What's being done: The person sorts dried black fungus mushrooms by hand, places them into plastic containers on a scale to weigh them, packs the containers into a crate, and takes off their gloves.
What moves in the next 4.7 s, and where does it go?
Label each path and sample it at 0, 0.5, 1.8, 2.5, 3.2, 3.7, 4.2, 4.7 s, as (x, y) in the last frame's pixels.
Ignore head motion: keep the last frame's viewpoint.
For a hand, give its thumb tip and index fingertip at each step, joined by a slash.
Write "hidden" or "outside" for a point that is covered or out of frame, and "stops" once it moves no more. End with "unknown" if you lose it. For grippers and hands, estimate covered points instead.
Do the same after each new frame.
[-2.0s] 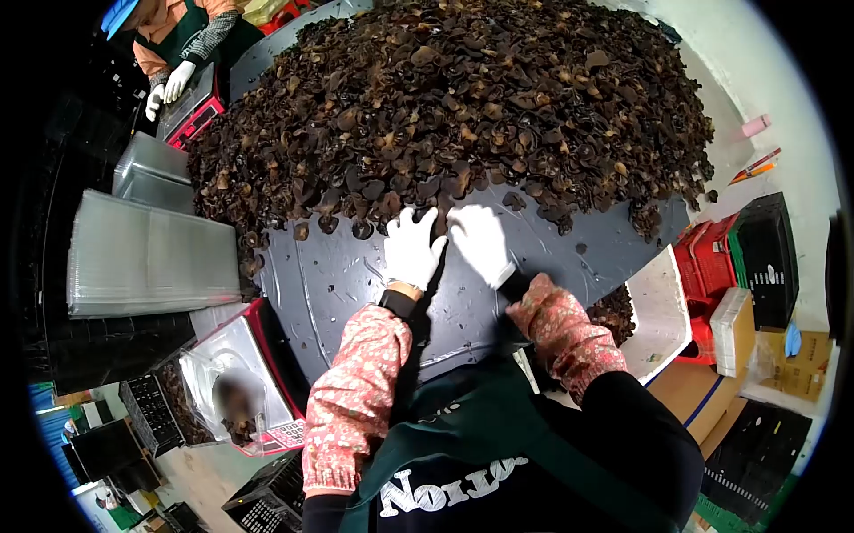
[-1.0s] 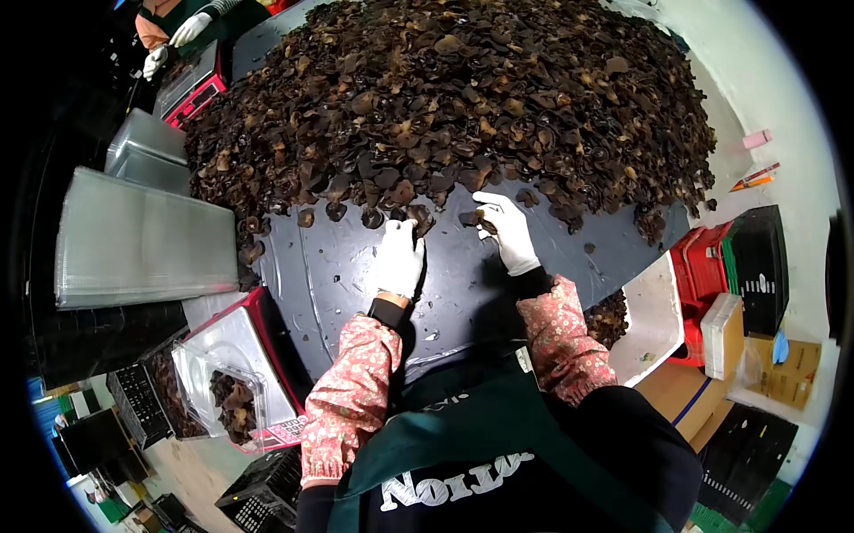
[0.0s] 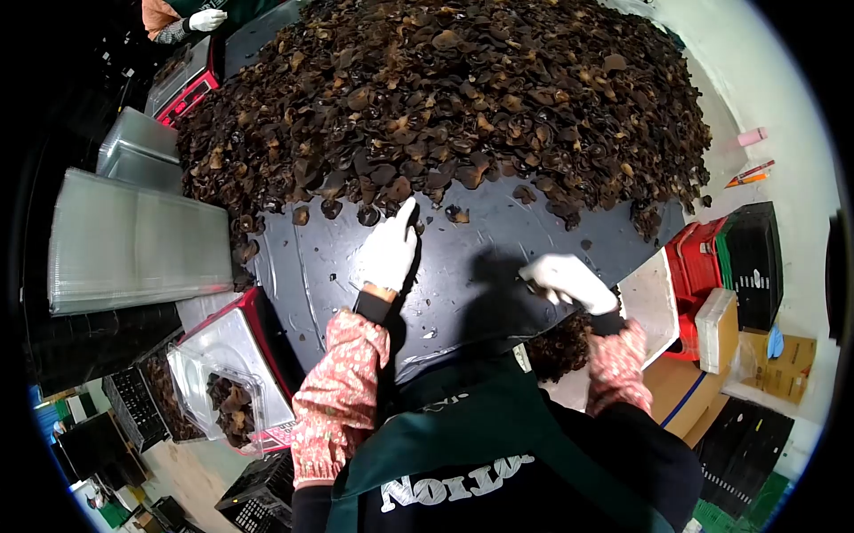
clear plastic clamshell container: (218, 398) (218, 398) (218, 398) (207, 400) (214, 406) (214, 406) (207, 414) (204, 422)
handful of dried black fungus: (392, 279) (399, 285) (231, 436) (223, 416) hidden hidden hidden hidden
small clump of dried black fungus: hidden (436, 183) (246, 338) (221, 396) (234, 399) (234, 399) hidden hidden
piece of dried black fungus: hidden hidden hidden hidden (360, 282) (422, 282) (222, 423) hidden
left hand: (410, 227)/(410, 202) (392, 268)/(388, 268) (238, 433)/(215, 430) (245, 422)/(199, 423) (249, 517)/(243, 506) (245, 464)/(235, 463) (242, 445)/(238, 445) (230, 484)/(225, 477)
right hand: (544, 279)/(529, 278) (441, 205)/(444, 177) (259, 359)/(256, 342) (242, 409)/(225, 404) (360, 287)/(351, 274) (405, 267)/(399, 256) (232, 426)/(220, 421) (208, 381)/(189, 377)

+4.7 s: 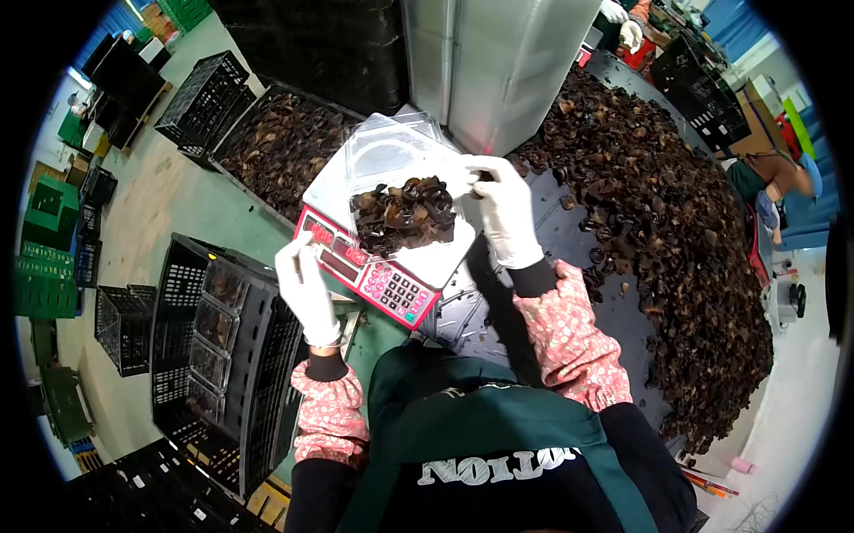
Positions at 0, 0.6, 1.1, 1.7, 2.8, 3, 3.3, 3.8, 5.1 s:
clear plastic clamshell container: (400, 195) (400, 195) (400, 195) (400, 195) (403, 200) (405, 199) (397, 194) (399, 223) (267, 311)
left hand: (303, 249)/(306, 238) (260, 246)/(261, 232) (383, 231)/(348, 192) (219, 283)/(227, 266) (345, 236)/(363, 230) (338, 218)/(363, 220) (336, 215)/(358, 238) (360, 258)/(357, 238) (260, 310)/(251, 311)
right hand: (481, 187)/(470, 161) (583, 293)/(581, 285) (378, 191)/(370, 174) (535, 285)/(538, 278) (461, 193)/(468, 174) (460, 183)/(458, 175) (450, 181)/(448, 194) (462, 230)/(448, 228) (351, 397)/(351, 384)

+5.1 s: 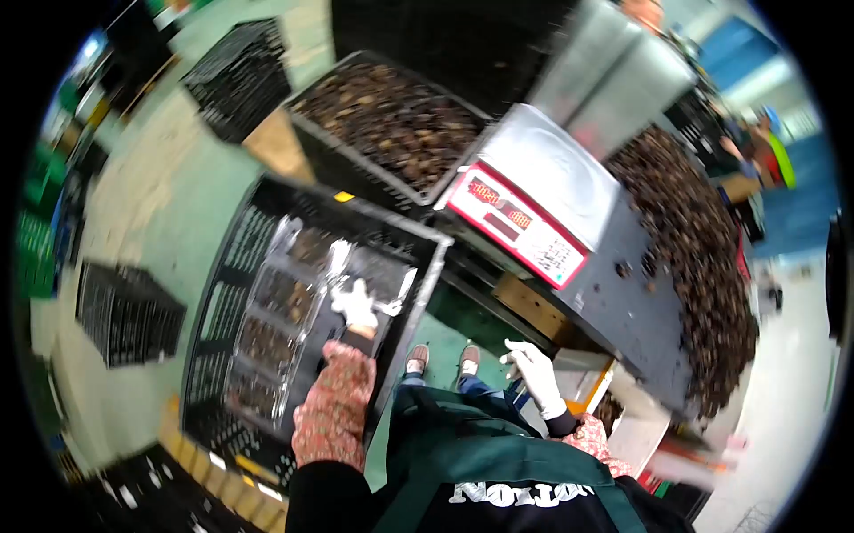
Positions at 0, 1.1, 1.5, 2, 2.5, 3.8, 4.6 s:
left hand: (358, 277)/(336, 281) (575, 523)/(592, 516) outside outside outside outside (683, 496)/(681, 498)
right hand: (514, 354)/(508, 343) (613, 498)/(614, 491) outside (628, 532)/(644, 529) outside outside (674, 526)/(677, 523)

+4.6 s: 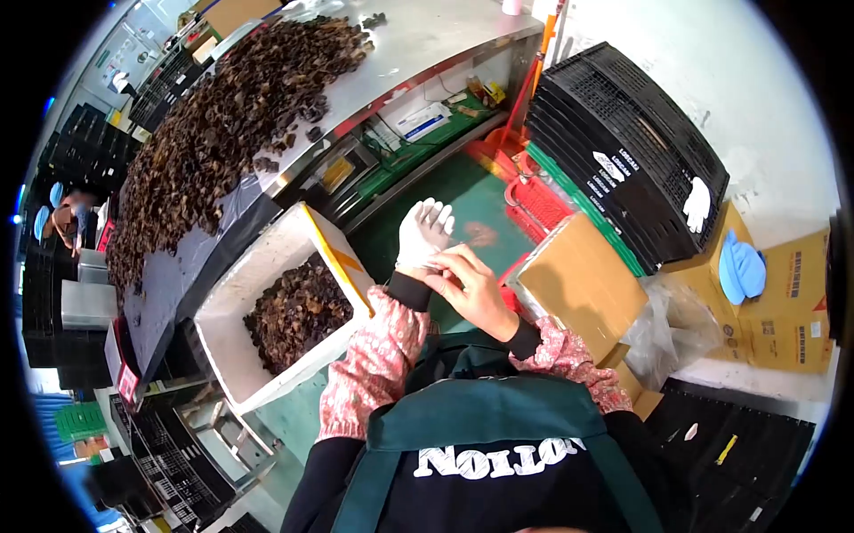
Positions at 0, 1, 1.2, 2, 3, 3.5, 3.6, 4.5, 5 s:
white work glove: (424, 235) (440, 247) (454, 246) (545, 232) (697, 176) (687, 183) stops
left hand: (416, 199)/(429, 200) (461, 231)/(471, 232) (474, 228)/(482, 231) (564, 220)/(568, 208) (391, 338)/(398, 334) (433, 447)/(434, 454) (432, 448)/(431, 454) (445, 389)/(442, 377) (457, 380)/(453, 366)
right hand: (432, 278)/(432, 264) (444, 261)/(442, 264) (450, 266)/(455, 260) (566, 195)/(558, 204) (690, 143)/(698, 136) (548, 316)/(542, 317) (543, 320)/(538, 319) (496, 335)/(488, 331) (491, 365)/(476, 361)

